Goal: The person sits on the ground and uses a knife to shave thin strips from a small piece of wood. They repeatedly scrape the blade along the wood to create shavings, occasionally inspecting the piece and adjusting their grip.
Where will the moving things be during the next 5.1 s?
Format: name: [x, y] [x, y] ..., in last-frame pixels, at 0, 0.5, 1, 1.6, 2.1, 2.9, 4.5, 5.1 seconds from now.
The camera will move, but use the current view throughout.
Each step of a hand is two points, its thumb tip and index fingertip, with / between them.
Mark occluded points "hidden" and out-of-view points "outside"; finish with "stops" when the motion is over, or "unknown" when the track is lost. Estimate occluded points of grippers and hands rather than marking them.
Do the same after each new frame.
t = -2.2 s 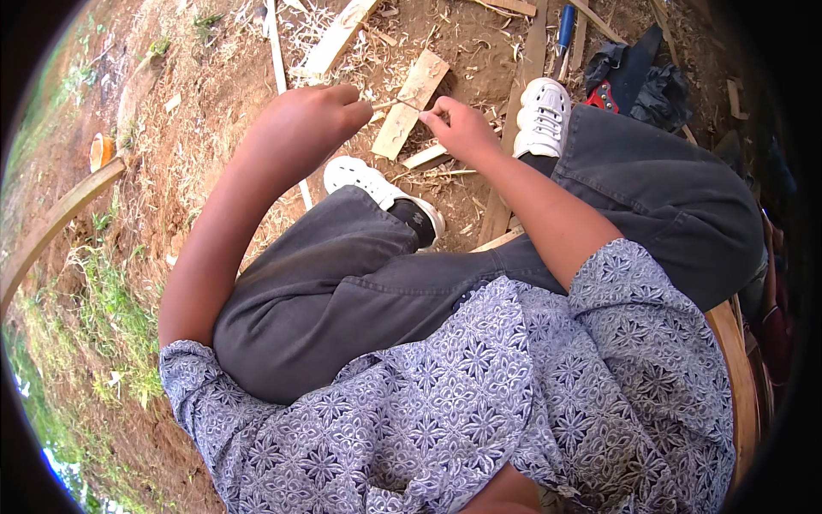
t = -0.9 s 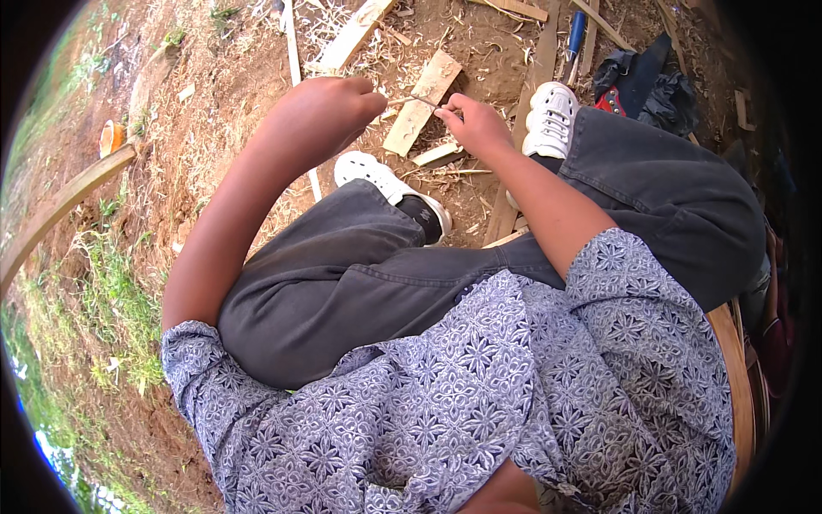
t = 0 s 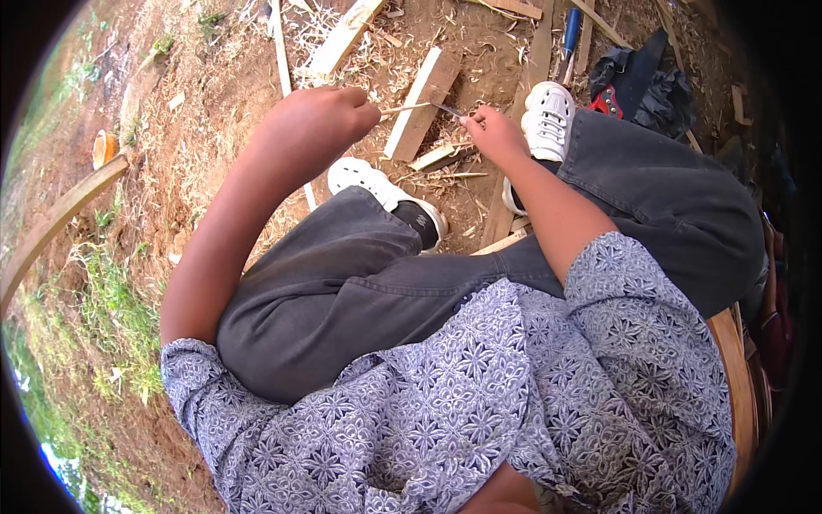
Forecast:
thin wooden stick: [403, 108] [395, 98] [400, 95] [394, 56] outside hidden [171, 99] [265, 72]
curved knife with wooden handle: [456, 113] [424, 104] [444, 104] [459, 58] hidden [134, 61] [622, 191] [593, 204]
left hand: [349, 120]/[348, 117] [352, 116]/[349, 116] [355, 111]/[345, 115] [334, 102]/[325, 103] [199, 74]/[184, 53] [95, 180]/[121, 133] [211, 152]/[220, 132] [273, 143]/[286, 132]
right hand: [459, 116]/[473, 121] [428, 110]/[439, 116] [444, 111]/[458, 116] [436, 46]/[428, 66] unknown

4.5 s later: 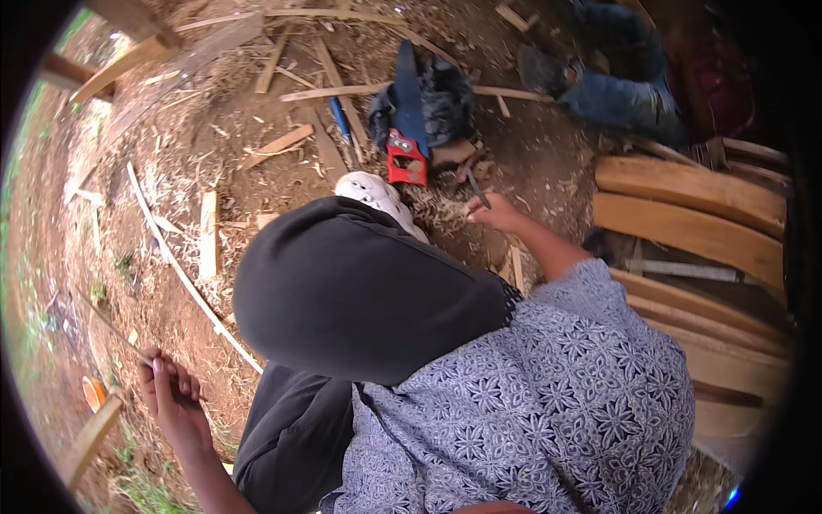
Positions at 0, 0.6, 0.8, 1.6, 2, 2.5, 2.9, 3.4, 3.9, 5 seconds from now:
thin wooden stick: [122, 337] [159, 305] [161, 301] [161, 327] [107, 301] [64, 344] [80, 349] [72, 371] [75, 378] [102, 314]
curved knife with wooden handle: [479, 191] [470, 222] [470, 222] hidden hidden hidden hidden hidden hidden hidden
dark sandpaper strip: hidden hidden hidden hidden [532, 57] [104, 271] [138, 325] [136, 342] [134, 350] [95, 265]
small flat wood piece: hidden [470, 160] [473, 159] [514, 85] [535, 46] [67, 275] [112, 335] [111, 356] [112, 364] [82, 274]
left hand: [156, 360]/[156, 348] [185, 343]/[190, 333] [186, 342]/[192, 332] [174, 349]/[185, 333] [146, 350]/[160, 329] [112, 360]/[111, 316] [127, 353]/[112, 324] [120, 363]/[118, 350] [114, 368]/[114, 355] [137, 349]/[157, 344]
right hand: [468, 214]/[469, 204] [457, 167]/[470, 181] [458, 165]/[466, 175] [465, 153]/[459, 165] [511, 52]/[510, 57] [125, 278]/[114, 249] [159, 330]/[135, 304] [171, 345]/[132, 314] [170, 361]/[142, 321] [100, 273]/[101, 246]

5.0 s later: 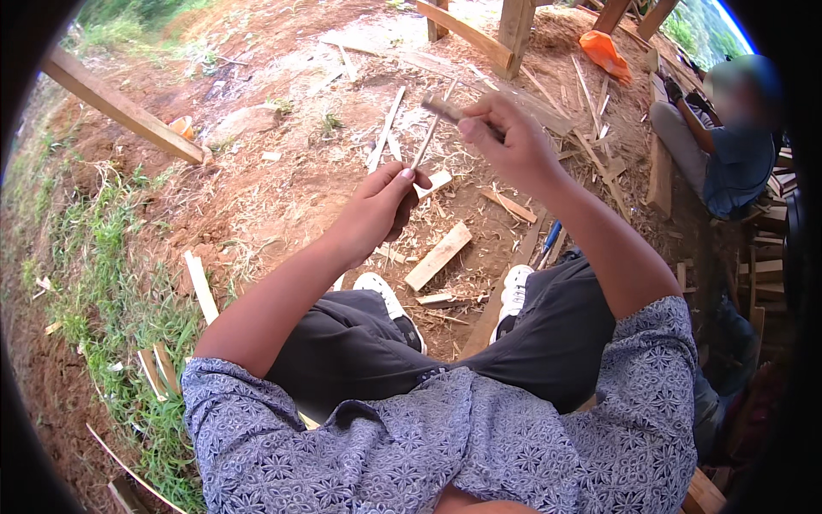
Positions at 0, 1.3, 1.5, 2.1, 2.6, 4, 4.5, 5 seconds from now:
thin wooden stick: [429, 134] [393, 125] [402, 129] [403, 130] [394, 118] [397, 133] [400, 114] [363, 114]
dark sandpaper strip: [457, 120] [432, 126] [442, 94] [400, 166] [390, 155] [443, 92] [490, 105] [467, 122]
small flat wood piece: [450, 109] [414, 116] [433, 82] [389, 157] [379, 147] [433, 83] hidden hidden
left hand: [411, 171]/[423, 189] [378, 168]/[390, 186] [384, 170]/[394, 187] [390, 176]/[399, 194] [385, 163]/[392, 179] [382, 166]/[392, 182] [384, 159]/[405, 172] [383, 149]/[386, 167]
right hand: [461, 128]/[469, 121] [421, 133]/[429, 141] [425, 126]/[435, 133] [417, 142]/[424, 145] [407, 144]/[410, 142] [438, 106]/[440, 106] [495, 93]/[473, 100] [476, 113]/[450, 130]

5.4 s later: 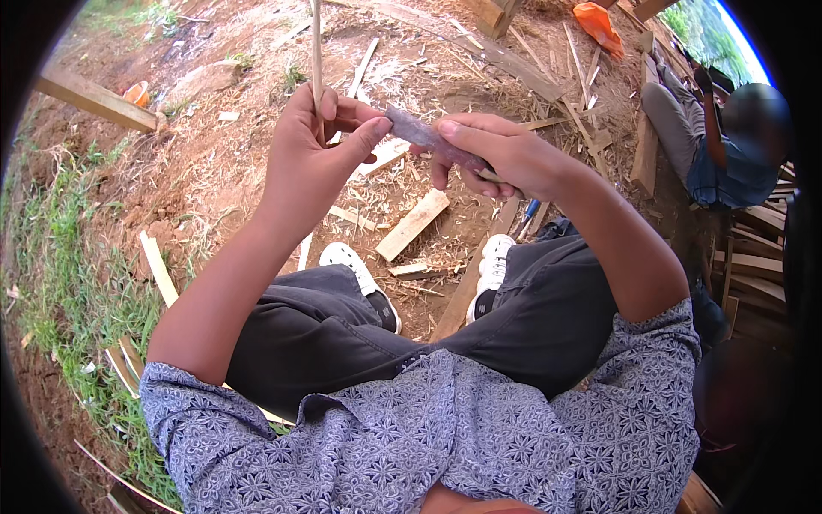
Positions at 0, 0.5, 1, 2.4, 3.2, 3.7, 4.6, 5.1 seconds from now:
thin wooden stick: [316, 64] [406, 66] [367, 77] [313, 66] [335, 84] [326, 76] [262, 73] [498, 56]
dark sandpaper strip: [434, 140] [424, 147] [418, 118] [413, 137] [423, 150] [403, 131] [282, 20] [529, 22]
small flat wood piece: hidden [441, 84] [458, 94] [394, 116] [399, 125] [393, 118] [288, 14] [529, 10]
left hand: [382, 124]/[339, 117] [401, 149]/[365, 139] [420, 159]/[374, 142] [383, 116]/[351, 112] [398, 122]/[361, 119] [390, 128]/[360, 125] [246, 104]/[254, 119] [472, 81]/[475, 99]
right hand: [446, 124]/[428, 153] [435, 99]/[428, 113] [430, 132]/[429, 117] [431, 129]/[409, 108] [436, 157]/[415, 126] [427, 145]/[417, 133] [294, 46]/[291, 38] [528, 36]/[534, 31]

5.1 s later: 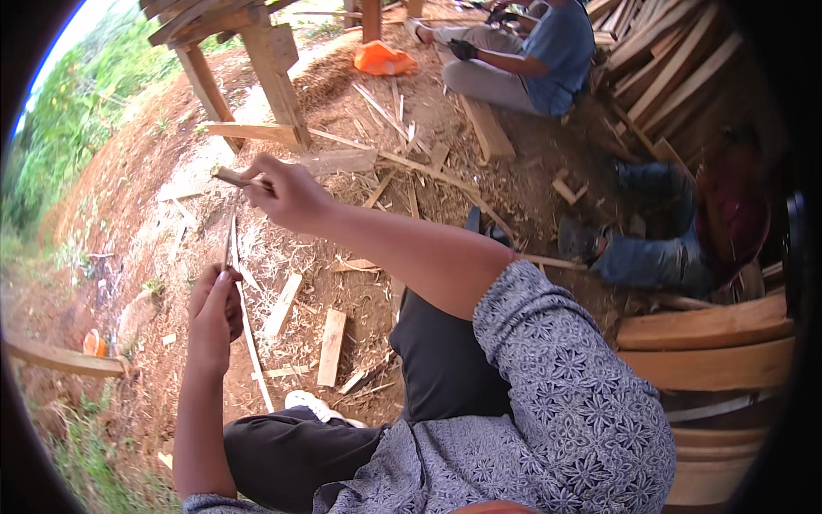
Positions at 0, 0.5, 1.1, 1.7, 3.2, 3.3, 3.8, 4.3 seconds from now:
thin wooden stick: [229, 242] [235, 273] [228, 284] [206, 283] [211, 303] [207, 301] [208, 298] [204, 288]
dark sandpaper strip: [242, 184] [248, 216] [259, 253] [244, 283] [235, 263] [235, 279] [233, 288] [232, 304]
small flat wood piece: [235, 176] [357, 191] [241, 251] [228, 281] [220, 261] [222, 279] [222, 285] [221, 301]
left hand: [226, 273]/[238, 279] [227, 315]/[242, 318] [233, 309]/[244, 320] [220, 316]/[228, 323] [226, 322]/[230, 331] [226, 324]/[230, 334] [223, 322]/[230, 330] [220, 320]/[224, 329]
right hand: [248, 195]/[251, 184] [334, 168]/[331, 152] [260, 261]/[249, 253] [241, 270]/[238, 265] [240, 270]/[234, 261] [239, 268]/[233, 259] [240, 279]/[233, 272] [236, 298]/[229, 292]

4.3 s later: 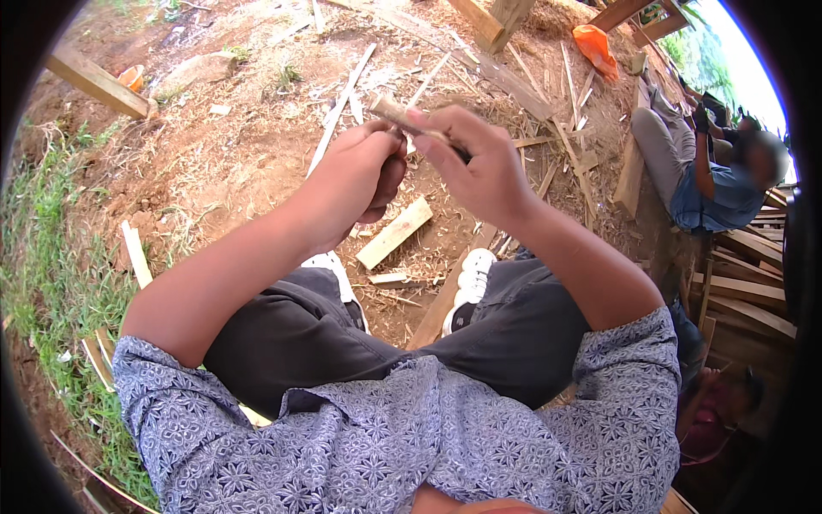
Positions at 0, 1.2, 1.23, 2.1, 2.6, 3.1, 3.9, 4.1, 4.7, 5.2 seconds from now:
thin wooden stick: [423, 89] [424, 102] [425, 102] [419, 117] [420, 107] [426, 98] [443, 79] [440, 83] [431, 96] [431, 108]
dark sandpaper strip: [414, 130] [447, 101] [449, 101] [440, 110] [433, 113] [433, 114] [517, 62] [498, 57] [469, 74] [467, 75]
small flat wood piece: [402, 116] [441, 89] [443, 88] [430, 97] [424, 101] [424, 103] [518, 50] [499, 48] [467, 62] [464, 64]
left hand: [403, 137]/[401, 151] [407, 135]/[409, 151] [407, 134]/[409, 151] [407, 151]/[406, 169] [405, 144]/[409, 163] [407, 138]/[406, 160] [413, 129]/[404, 167] [406, 133]/[405, 168] [407, 137]/[397, 167] [403, 140]/[392, 168]
right hand: [429, 129]/[420, 115] [457, 107]/[458, 91] [457, 107]/[458, 92] [447, 123]/[453, 117] [448, 115]/[453, 106] [447, 115]/[455, 112] [512, 66]/[517, 68] [503, 70]/[508, 68] [458, 95]/[464, 93] [450, 109]/[456, 107]

